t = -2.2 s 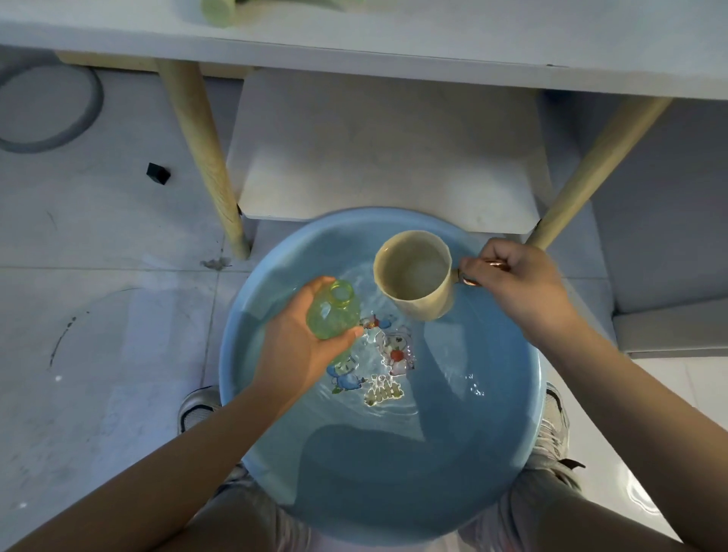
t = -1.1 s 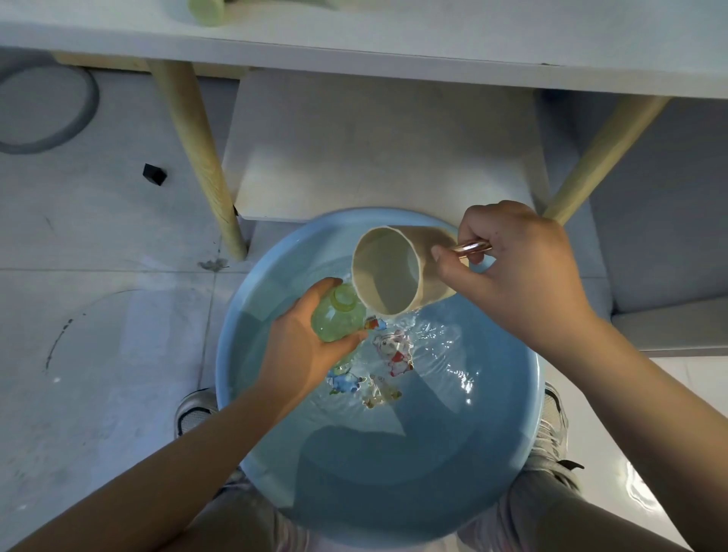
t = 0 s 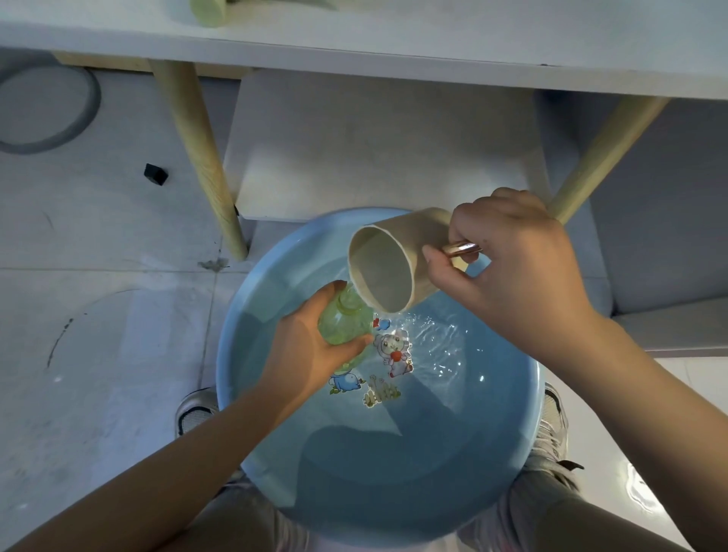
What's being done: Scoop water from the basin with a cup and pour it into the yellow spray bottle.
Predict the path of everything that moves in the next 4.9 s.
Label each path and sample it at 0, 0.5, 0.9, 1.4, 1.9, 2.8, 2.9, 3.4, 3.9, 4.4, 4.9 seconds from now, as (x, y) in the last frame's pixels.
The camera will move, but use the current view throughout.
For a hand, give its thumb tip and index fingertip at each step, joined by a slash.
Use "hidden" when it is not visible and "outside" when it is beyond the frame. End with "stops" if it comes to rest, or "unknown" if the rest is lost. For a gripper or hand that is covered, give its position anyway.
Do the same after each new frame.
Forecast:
beige cup with metal ring handle: (399, 261) (398, 258) (396, 253) (391, 247) (393, 240) (401, 327) (398, 329) (421, 286) (397, 262) (389, 254) (391, 248)
translucent yellow-green spray bottle: (346, 320) (347, 322) (348, 323) (348, 323) (348, 322) (330, 321) (329, 320) (321, 315) (338, 320) stops
left hand: (373, 336)/(348, 282) (375, 337)/(350, 282) (372, 337)/(350, 283) (374, 335)/(355, 285) (373, 336)/(354, 287) (355, 329)/(334, 276) (354, 329)/(331, 276) (348, 322)/(322, 270) (362, 332)/(344, 279) (368, 334)/(347, 285) (367, 334)/(343, 280)
right hand: (433, 237)/(463, 252) (430, 237)/(459, 250) (423, 237)/(453, 253) (421, 236)/(446, 255) (423, 231)/(452, 251) (423, 328)/(429, 326) (416, 314)/(431, 318) (460, 272)/(482, 290) (443, 240)/(477, 258) (427, 236)/(459, 254) (423, 235)/(454, 250)

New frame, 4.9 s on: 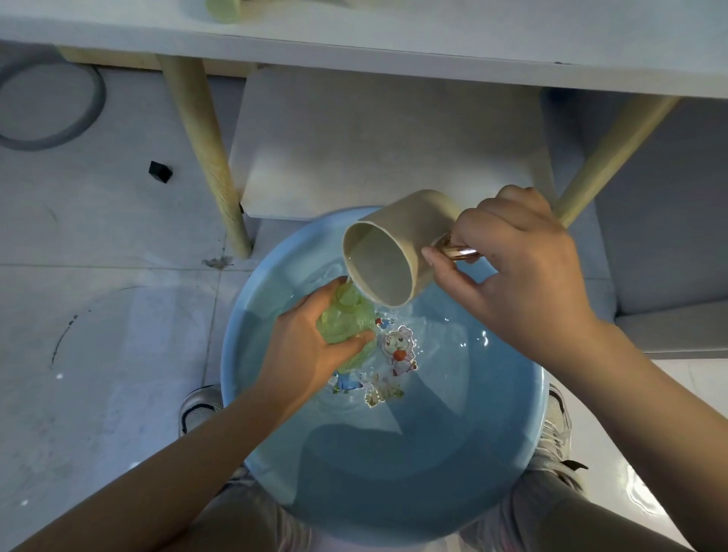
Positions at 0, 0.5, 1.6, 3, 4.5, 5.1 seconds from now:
beige cup with metal ring handle: (398, 247) (397, 240) (387, 232) (413, 275) hidden outside
translucent yellow-green spray bottle: (347, 321) (348, 320) (350, 322) (327, 315) hidden hidden
left hand: (372, 333)/(348, 278) (374, 330)/(349, 278) (377, 335)/(354, 291) (351, 323)/(333, 272) unknown
right hand: (431, 233)/(461, 249) (430, 231)/(459, 249) (414, 240)/(440, 257) (428, 312)/(415, 322) unknown

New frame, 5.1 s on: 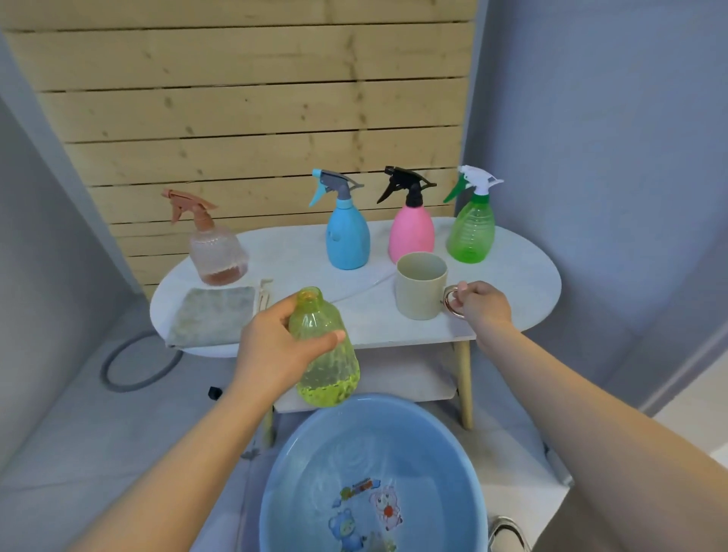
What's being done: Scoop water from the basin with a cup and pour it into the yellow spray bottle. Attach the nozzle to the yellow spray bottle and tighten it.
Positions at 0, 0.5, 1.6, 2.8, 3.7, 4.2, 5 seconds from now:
translucent yellow-green spray bottle: (323, 349) (320, 346) (262, 337) (291, 377) (308, 400) (308, 400) (312, 381)
grey and pale green spray nozzle: hidden hidden (319, 314) (376, 193) (403, 187) (400, 190) (315, 300)
left hand: (342, 335)/(324, 299) (339, 333)/(322, 298) (291, 338)/(259, 299) (319, 379)/(287, 327) (334, 399)/(309, 348) (331, 397)/(307, 347) (333, 373)/(310, 330)
right hand: (461, 282)/(454, 297) (445, 274)/(452, 257) (324, 304)/(297, 284) (365, 214)/(363, 208) (382, 206)/(382, 196) (378, 210)/(379, 199) (295, 321)/(298, 307)

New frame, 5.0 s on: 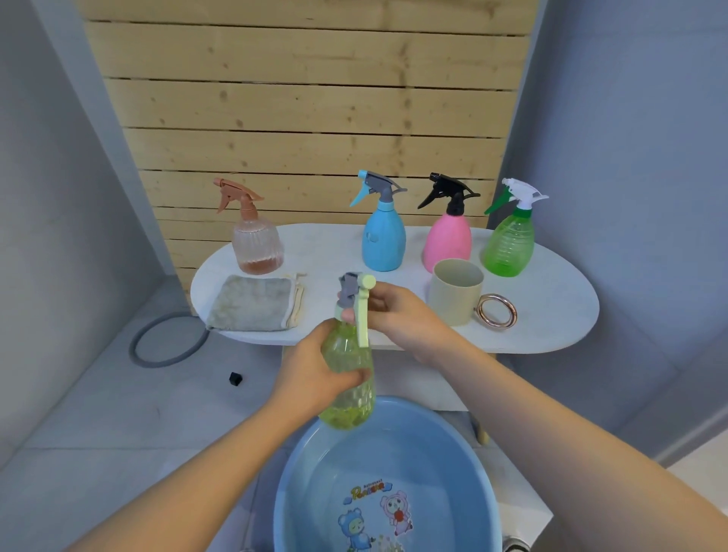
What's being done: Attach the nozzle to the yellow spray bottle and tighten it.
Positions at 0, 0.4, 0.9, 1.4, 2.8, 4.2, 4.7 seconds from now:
translucent yellow-green spray bottle: (347, 376) (354, 360) (357, 290) (359, 291) (361, 295) (321, 230) (317, 236)
grey and pale green spray nozzle: (355, 297) (348, 293) (361, 224) (352, 219) (355, 218) (310, 170) (305, 175)
left hand: (369, 371)/(349, 326) (371, 346)/(349, 309) (379, 280)/(361, 249) (375, 281)/(355, 250) (379, 279)/(355, 250) (339, 222)/(304, 202) (335, 230)/(303, 208)
right hand: (339, 315)/(340, 302) (335, 310)/(355, 296) (348, 240)/(340, 233) (332, 245)/(352, 233) (350, 251)/(355, 239) (349, 226)/(335, 231) (337, 236)/(332, 231)

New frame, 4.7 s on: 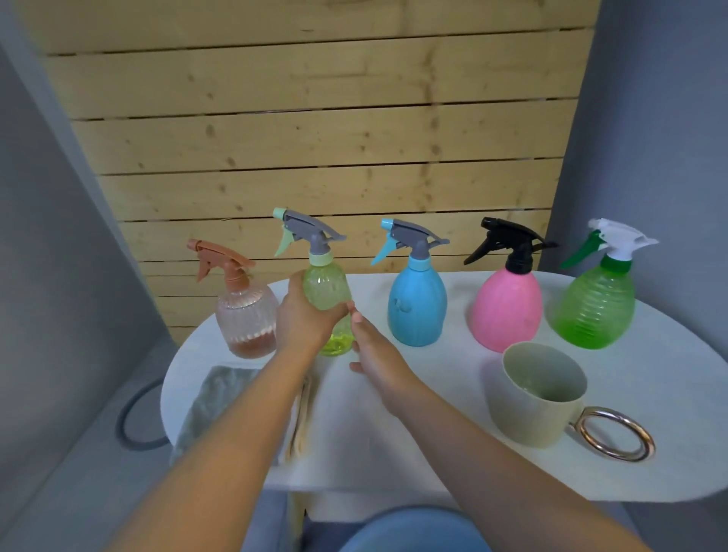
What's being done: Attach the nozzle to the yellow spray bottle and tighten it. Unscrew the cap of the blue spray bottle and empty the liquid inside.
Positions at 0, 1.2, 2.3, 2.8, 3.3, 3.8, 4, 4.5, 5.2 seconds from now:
blue spray bottle: (416, 305) (434, 329) outside outside (439, 535) (431, 539) (422, 541) (440, 545) outside
grey and blue spray nozzle: (411, 238) (420, 245) (497, 388) (521, 424) (522, 471) (518, 473) (509, 477) (496, 409) (536, 422)
left hand: (351, 299)/(308, 269) (453, 334)/(411, 284) outside/(497, 472) outside/(491, 501) outside/(437, 423) (440, 551)/(430, 425) (437, 550)/(424, 424) (456, 551)/(433, 425) outside/(453, 467)
right hand: (355, 311)/(348, 299) (482, 303)/(471, 283) (469, 429)/(460, 439) (499, 444)/(481, 427) (509, 431)/(489, 422) (492, 422)/(495, 438) (500, 440)/(483, 442) (463, 452)/(468, 407) (481, 440)/(487, 423)

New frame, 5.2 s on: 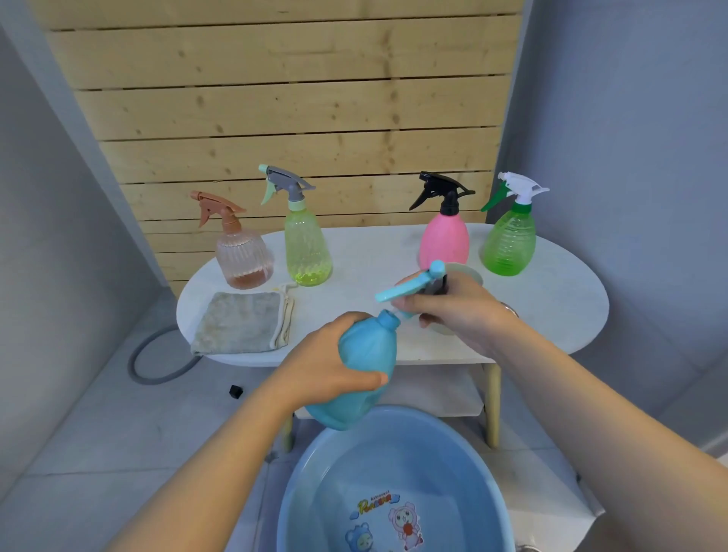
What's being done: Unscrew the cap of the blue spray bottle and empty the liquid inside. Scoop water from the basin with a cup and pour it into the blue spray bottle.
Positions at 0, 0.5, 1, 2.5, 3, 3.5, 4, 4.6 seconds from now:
beige cup with metal ring handle: (461, 282) (461, 282) (461, 282) (455, 298) (436, 340) (398, 478) (400, 491) (403, 504)
blue spray bottle: (355, 371) (287, 386) (288, 399) (390, 364) (352, 398) (308, 463) (339, 484) (345, 492)
grey and blue spray nozzle: (423, 286) (444, 255) (381, 298) (372, 308) (372, 308) (372, 308) (372, 308) hidden
left hand: (384, 376)/(378, 322) (321, 390)/(314, 335) (319, 399)/(309, 354) (421, 365)/(391, 320) (378, 413)/(362, 354) (334, 473)/(327, 422) (356, 502)/(341, 453) (362, 511)/(341, 462)
right hand: (393, 300)/(399, 293) (419, 254)/(436, 264) (361, 307)/(375, 312) (497, 307)/(501, 314) (478, 337)/(490, 353) (428, 453)/(441, 466) (403, 465)/(413, 469) (402, 477)/(412, 483)

